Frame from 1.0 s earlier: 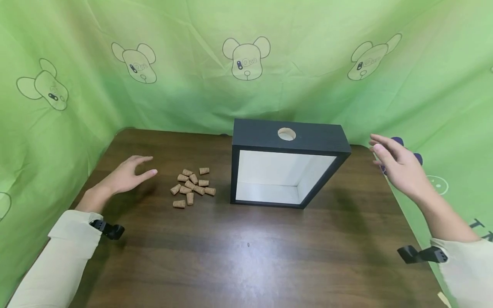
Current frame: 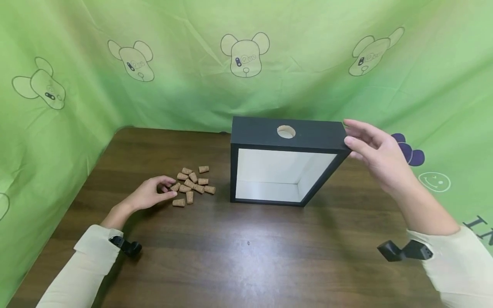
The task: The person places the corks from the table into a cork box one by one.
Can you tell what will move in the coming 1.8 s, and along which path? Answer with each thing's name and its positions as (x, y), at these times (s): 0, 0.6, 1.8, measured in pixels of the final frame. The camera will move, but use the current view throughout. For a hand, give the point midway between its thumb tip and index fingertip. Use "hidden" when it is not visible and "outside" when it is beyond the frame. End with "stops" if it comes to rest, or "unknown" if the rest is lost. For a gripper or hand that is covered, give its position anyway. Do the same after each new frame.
brown cork: (176, 187) (176, 187) (173, 160)
left hand: (189, 188) (190, 188) (187, 159)

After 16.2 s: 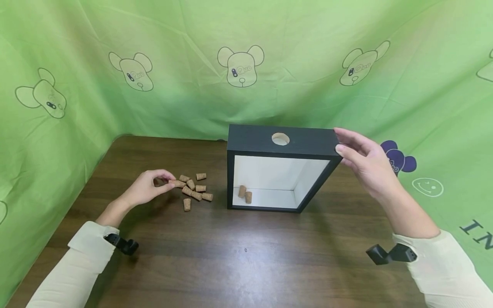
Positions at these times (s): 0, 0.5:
brown cork: (176, 183) (179, 163)
left hand: (188, 182) (192, 163)

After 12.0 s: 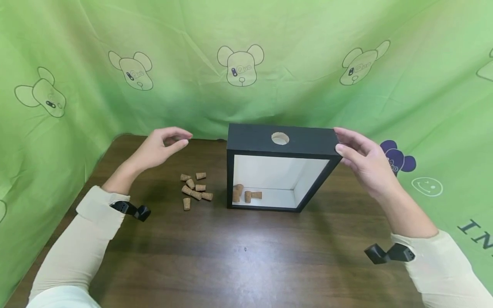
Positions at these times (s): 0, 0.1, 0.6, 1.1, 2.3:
left hand: (203, 138) (200, 144) (192, 163) (194, 171) (197, 168)

